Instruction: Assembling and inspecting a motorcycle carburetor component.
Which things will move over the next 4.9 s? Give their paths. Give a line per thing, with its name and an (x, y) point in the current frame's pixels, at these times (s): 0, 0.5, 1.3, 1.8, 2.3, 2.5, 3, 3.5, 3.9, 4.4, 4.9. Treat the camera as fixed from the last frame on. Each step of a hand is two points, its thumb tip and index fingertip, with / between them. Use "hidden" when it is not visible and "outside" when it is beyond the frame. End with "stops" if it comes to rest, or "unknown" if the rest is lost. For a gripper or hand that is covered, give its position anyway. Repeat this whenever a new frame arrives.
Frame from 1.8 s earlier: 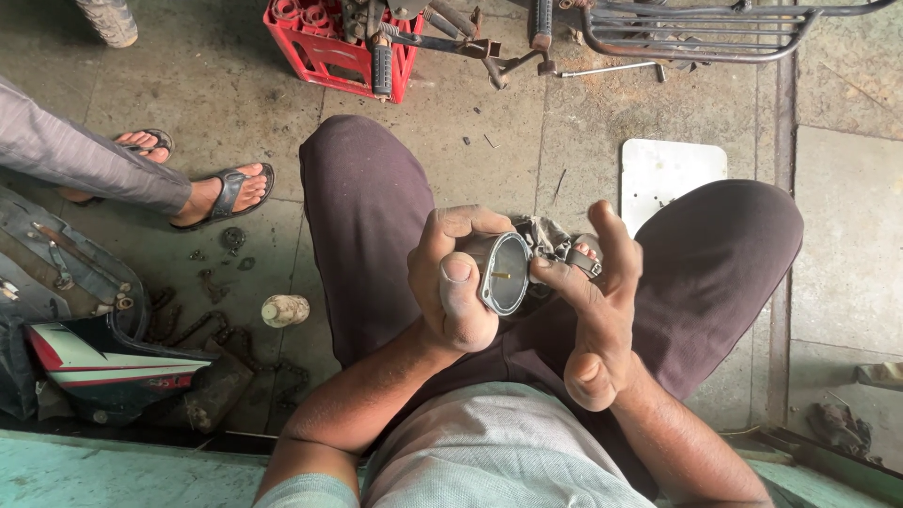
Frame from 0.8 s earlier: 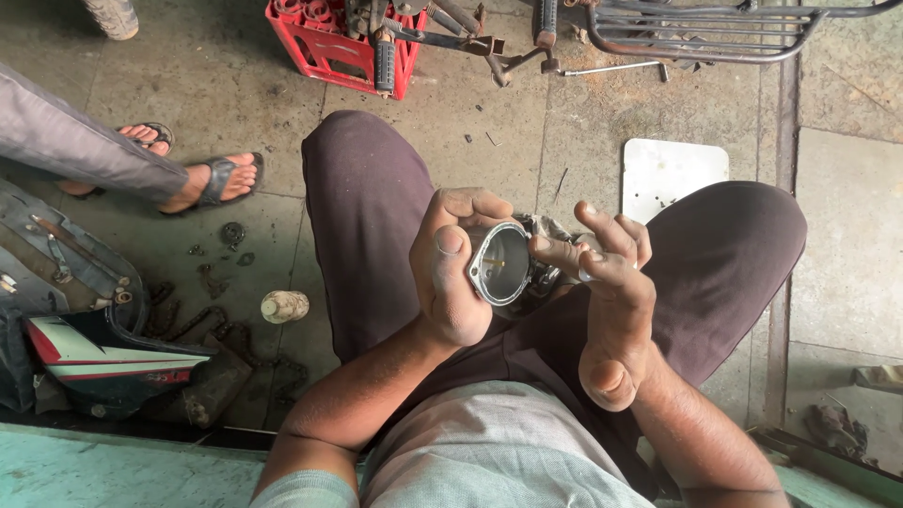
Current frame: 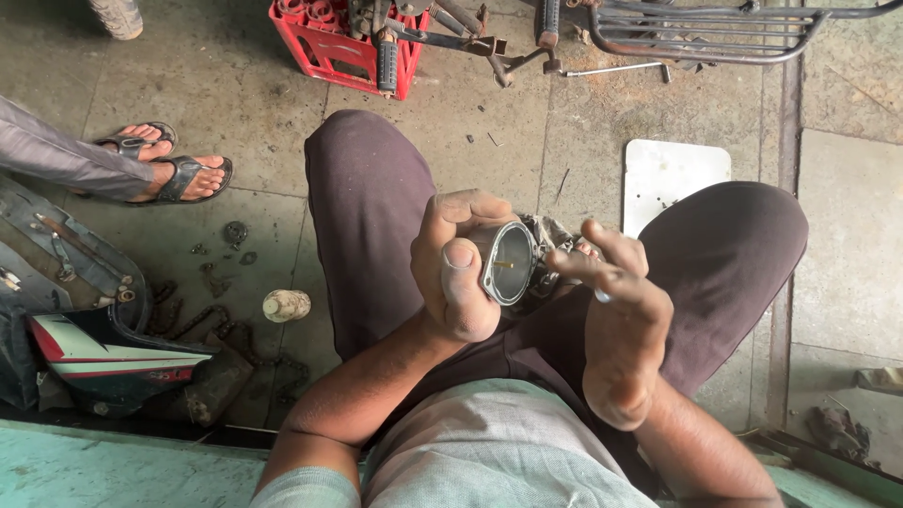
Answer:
round metal carburetor float bowl: (504, 262) (503, 261) (506, 263) (505, 261) (502, 257) (524, 251) (527, 257) (520, 257) (520, 259) (512, 250) (510, 243)
left hand: (460, 244)/(497, 211) (462, 251)/(492, 216) (455, 275)/(491, 192) (450, 281)/(487, 185) (449, 291)/(478, 187) (466, 294)/(500, 204) (469, 297)/(507, 208) (477, 308)/(498, 209) (473, 302)/(502, 209) (475, 299)/(491, 203) (479, 297)/(485, 199)
right hand: (635, 396)/(598, 283) (615, 394)/(574, 286) (588, 400)/(593, 269) (597, 389)/(612, 259) (599, 408)/(590, 277) (631, 386)/(602, 251) (620, 382)/(576, 256) (608, 408)/(564, 295) (635, 386)/(625, 245) (623, 403)/(604, 270) (653, 409)/(614, 281)

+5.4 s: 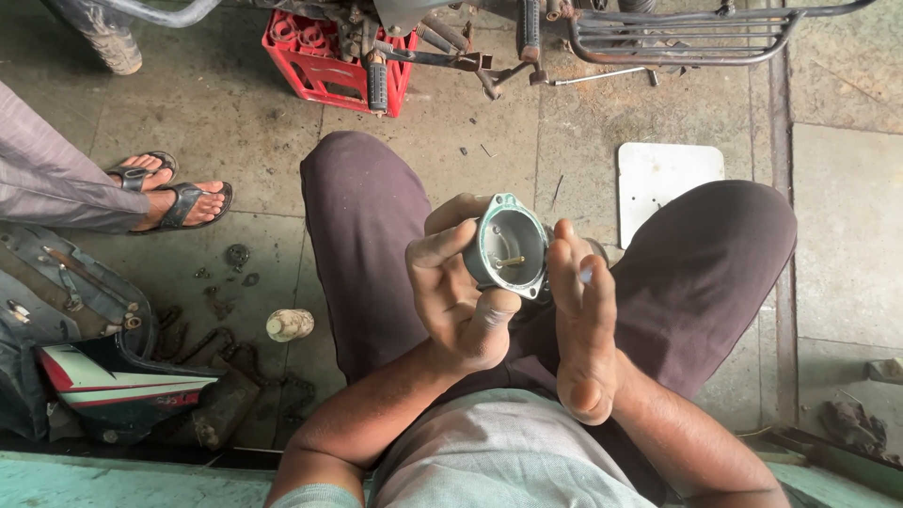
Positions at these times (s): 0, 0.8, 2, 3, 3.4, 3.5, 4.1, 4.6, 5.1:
round metal carburetor float bowl: (509, 247) (519, 248) (502, 242) (508, 247) (502, 241) (501, 239) (495, 240) (496, 221) (499, 207)
left hand: (511, 301)/(467, 226) (522, 300)/(479, 228) (526, 298)/(464, 244) (532, 301)/(465, 259) (528, 297)/(469, 260) (530, 293)/(469, 261) (525, 284)/(477, 273) (516, 234)/(482, 194) (523, 220)/(486, 186)
right hand: (597, 399)/(598, 259) (626, 357)/(621, 208) (642, 390)/(618, 249) (634, 362)/(627, 205) (634, 368)/(617, 210) (643, 372)/(618, 212) (711, 347)/(634, 202) (498, 151)/(380, 70) outside

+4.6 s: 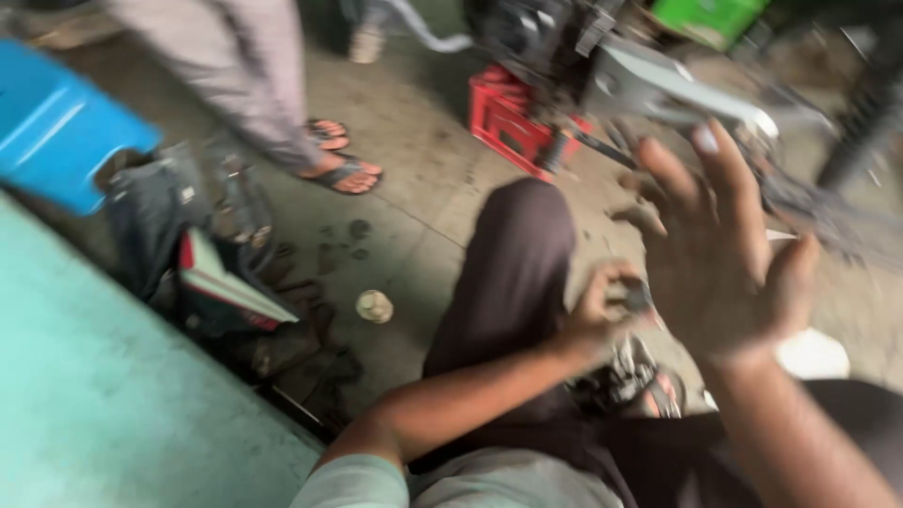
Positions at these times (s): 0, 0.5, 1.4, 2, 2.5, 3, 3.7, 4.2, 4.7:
round metal carburetor float bowl: (636, 296) (641, 286) (651, 297) (647, 294) (644, 297) (623, 283) (651, 280) (645, 298) (680, 327)
patterned grey rag: (615, 378) (615, 378) (615, 378) (615, 378) (615, 378) (615, 378) (615, 378) (582, 400) (603, 422)
left hand: (652, 318)/(633, 268) (663, 308)/(635, 263) (671, 323)/(645, 273) (667, 321)/(642, 274) (662, 319)/(639, 272) (617, 292)/(610, 255) (643, 299)/(639, 242) (634, 313)/(625, 271) (652, 304)/(673, 299)
right hand: (819, 241)/(701, 138) outside outside outside outside (813, 301)/(723, 193) (735, 360)/(784, 296) (596, 405)/(604, 397) (609, 397)/(610, 398)

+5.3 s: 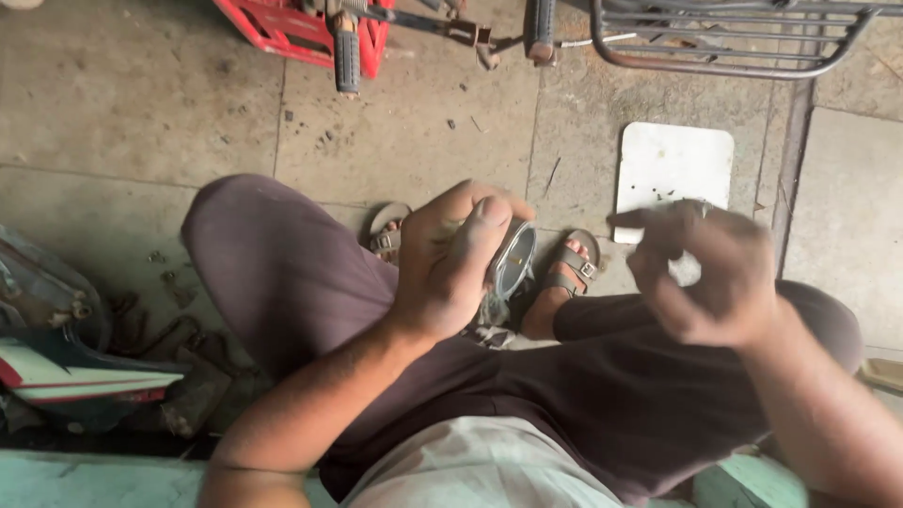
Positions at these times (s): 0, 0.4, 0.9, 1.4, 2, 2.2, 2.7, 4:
round metal carburetor float bowl: (511, 258) (517, 255) (528, 251) (529, 252) (512, 259) (532, 262) (535, 272) (533, 264)
left hand: (495, 209)/(523, 229) (520, 208)/(532, 228) (529, 217)/(538, 213) (527, 222)/(531, 212) (491, 225)/(525, 227) (521, 237)/(542, 236) (523, 244)/(547, 245) (522, 247)/(537, 239)
right hand: (629, 244)/(623, 236) (578, 273)/(538, 244) (577, 307)/(535, 236) (577, 342)/(543, 304) (686, 330)/(666, 328) (614, 438)/(607, 402) (642, 461)/(578, 425) (806, 387)/(638, 368)

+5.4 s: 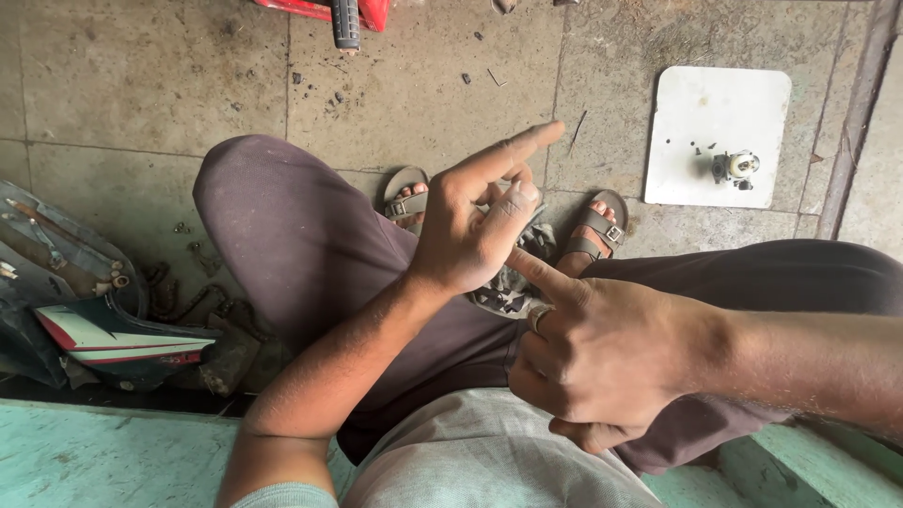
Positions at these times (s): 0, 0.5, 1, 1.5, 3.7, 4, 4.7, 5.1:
round metal carburetor float bowl: (511, 214) (479, 194) (455, 188) (466, 187) hidden hidden (672, 169) (671, 98)
patterned grey rag: (512, 279) (512, 279) (512, 279) (519, 220) (496, 231) stops
left hand: (528, 186)/(554, 126) (443, 148)/(494, 114) (415, 143)/(465, 134) (430, 150)/(475, 135) (619, 168)/(640, 143) (646, 204)/(661, 171) (666, 185)/(690, 120) (667, 110)/(682, 71)
right hand: (562, 441)/(550, 357) (626, 355)/(637, 313) (522, 260)/(503, 221) (539, 230)/(541, 217) unknown

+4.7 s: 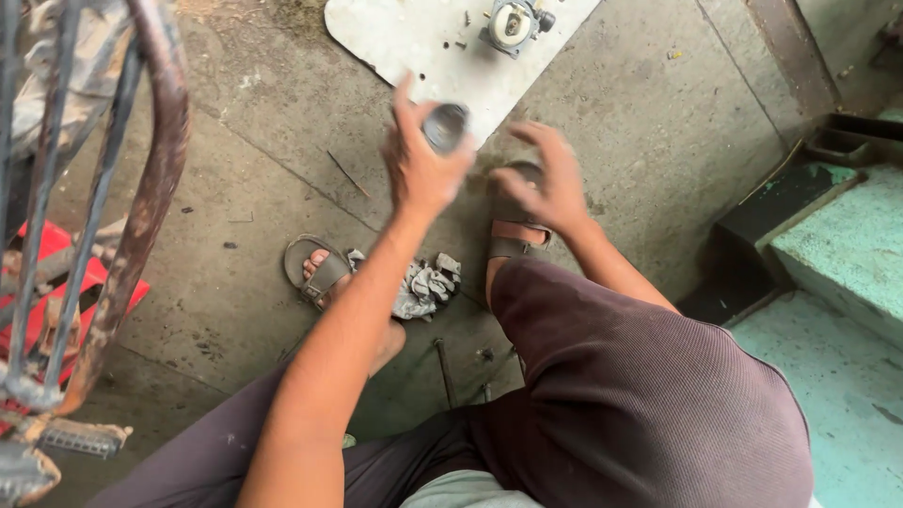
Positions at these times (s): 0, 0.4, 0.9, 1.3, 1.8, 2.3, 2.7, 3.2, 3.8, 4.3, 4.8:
round metal carburetor float bowl: (446, 128) (404, 15) stops
carburetor body with white float: (514, 24) (514, 24) (514, 24) (514, 24) (514, 24) (514, 24) (514, 24) (514, 24) (514, 24) (501, 19) (493, 95)
teal-handled screwdriver: (577, 233) (582, 226) (545, 254) (476, 306) (452, 390) (419, 506) outside (480, 486) (660, 143) (700, 135) (700, 135)
left hand: (468, 131)/(407, 69) (421, 19)/outside (457, 160)/(483, 163) (304, 196)/(359, 203) (311, 206)/(341, 217) (395, 294)/(411, 275) (419, 311)/(430, 300) (438, 297)/(453, 288) (418, 211)/(410, 186) (431, 195)/(425, 173) (432, 40)/(500, 41)
right hand: (502, 177)/(519, 131) (576, 235)/(585, 223) (519, 208)/(512, 202) (427, 231)/(443, 229) (417, 292)/(435, 271) (487, 291)/(471, 250) (485, 323)/(465, 287) (540, 291)/(529, 256) (663, 155)/(673, 119) (487, 55)/outside (495, 142)/outside

